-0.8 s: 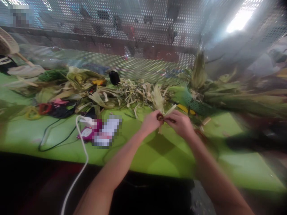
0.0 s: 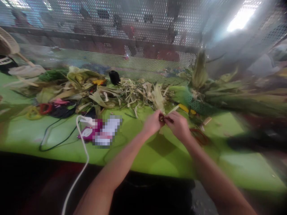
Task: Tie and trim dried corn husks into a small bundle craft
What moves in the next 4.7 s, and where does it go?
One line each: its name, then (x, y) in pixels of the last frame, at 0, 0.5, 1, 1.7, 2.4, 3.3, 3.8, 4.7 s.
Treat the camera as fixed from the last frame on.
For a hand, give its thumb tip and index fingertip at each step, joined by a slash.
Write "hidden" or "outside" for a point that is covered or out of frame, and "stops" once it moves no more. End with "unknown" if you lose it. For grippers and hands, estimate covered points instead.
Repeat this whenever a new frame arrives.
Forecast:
left hand: (158, 122)/(158, 118) (156, 119)/(160, 115) (159, 119)/(161, 116) (159, 116)/(159, 115) (157, 116)/(155, 116) (160, 112)/(160, 117) (156, 108)/(155, 111) (155, 109)/(155, 113)
right hand: (160, 119)/(158, 121) (162, 117)/(160, 117) (163, 117)/(159, 117) (163, 115)/(162, 116) (164, 115)/(162, 115) (161, 116)/(160, 115) (159, 118)/(158, 116) (156, 123)/(156, 124)

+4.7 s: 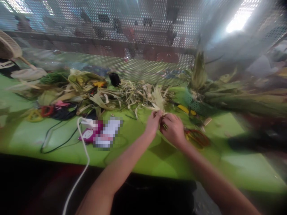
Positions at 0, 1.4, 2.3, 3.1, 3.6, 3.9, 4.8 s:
dried corn husk bundle: (160, 106) (162, 109) (164, 111) (164, 109) (161, 109) stops
left hand: (155, 110)/(156, 114) (166, 116)/(163, 120) (169, 127)/(167, 128) (160, 112)/(159, 114) (156, 111)/(158, 113) (158, 112)/(157, 109) (157, 112)/(155, 110)
right hand: (157, 124)/(156, 125) (167, 112)/(168, 113) (165, 115)/(168, 117) (162, 116)/(164, 119) (164, 114)/(165, 115) (159, 117)/(162, 120) (159, 118)/(160, 117)

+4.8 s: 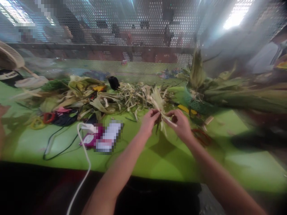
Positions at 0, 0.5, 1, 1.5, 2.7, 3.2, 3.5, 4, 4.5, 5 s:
dried corn husk bundle: (160, 109) (162, 110) (162, 110) (162, 109) (165, 112) (164, 110) (161, 109) (163, 111) (163, 112) (162, 110)
left hand: (156, 113)/(154, 111) (164, 120)/(164, 120) (164, 119)/(161, 121) (160, 115)/(157, 118) (168, 125)/(170, 123) (165, 119)/(166, 122) (158, 113)/(159, 116) (162, 116)/(160, 119) (165, 119)/(162, 122) (160, 115)/(159, 116)
right hand: (158, 119)/(160, 118) (167, 112)/(168, 114) (165, 113)/(165, 113) (162, 117)/(162, 118) (164, 116)/(166, 117) (165, 113)/(163, 111) (161, 118)/(162, 120) (162, 117)/(162, 117) (165, 114)/(166, 117) (161, 116)/(163, 119)

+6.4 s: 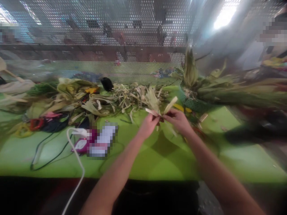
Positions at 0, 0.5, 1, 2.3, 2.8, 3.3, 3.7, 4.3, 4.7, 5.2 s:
left hand: (155, 116)/(154, 117) (159, 120)/(158, 119) (156, 115)/(154, 117) (153, 114)/(151, 117) (153, 113)/(151, 117) (160, 117)/(159, 122) (162, 121)/(161, 123) (160, 118)/(158, 123) (152, 113)/(152, 116) (155, 115)/(154, 120)
right hand: (157, 116)/(158, 117) (159, 114)/(160, 116) (157, 117)/(158, 117) (154, 120)/(156, 122) (156, 115)/(156, 117) (161, 113)/(162, 114) (157, 115)/(160, 117) (159, 113)/(161, 115) (152, 120)/(156, 123) (158, 114)/(158, 115)

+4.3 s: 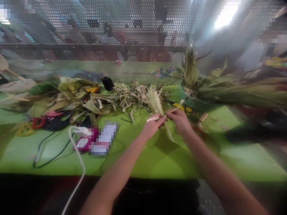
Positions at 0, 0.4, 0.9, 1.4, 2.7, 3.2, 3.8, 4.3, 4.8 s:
left hand: (160, 117)/(158, 122) (152, 112)/(153, 115) (155, 114)/(155, 119) (161, 119)/(159, 123) unknown
right hand: (160, 113)/(161, 114) (153, 119)/(156, 122) (158, 113)/(158, 114) (160, 113)/(162, 115) (151, 124)/(149, 125) (156, 118)/(154, 116) (162, 113)/(163, 116) (154, 119)/(155, 118) (152, 124)/(149, 124)

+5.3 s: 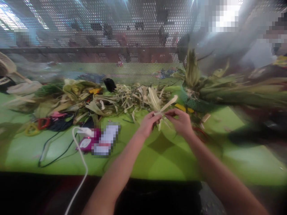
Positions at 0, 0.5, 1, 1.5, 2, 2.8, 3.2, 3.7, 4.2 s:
left hand: (155, 116)/(155, 116) (154, 113)/(153, 118) (161, 118)/(160, 121) (154, 113)/(153, 117) (154, 118)/(154, 120) (159, 117)/(159, 121) (158, 121)/(158, 123) (156, 123)/(155, 126) (155, 124)/(155, 125)
right hand: (160, 115)/(159, 115) (157, 119)/(155, 118) (162, 115)/(163, 115) (156, 117)/(159, 117) (158, 118)/(157, 118) (162, 112)/(162, 112) (161, 115)/(161, 114) (158, 119)/(158, 121) (158, 121)/(153, 121)

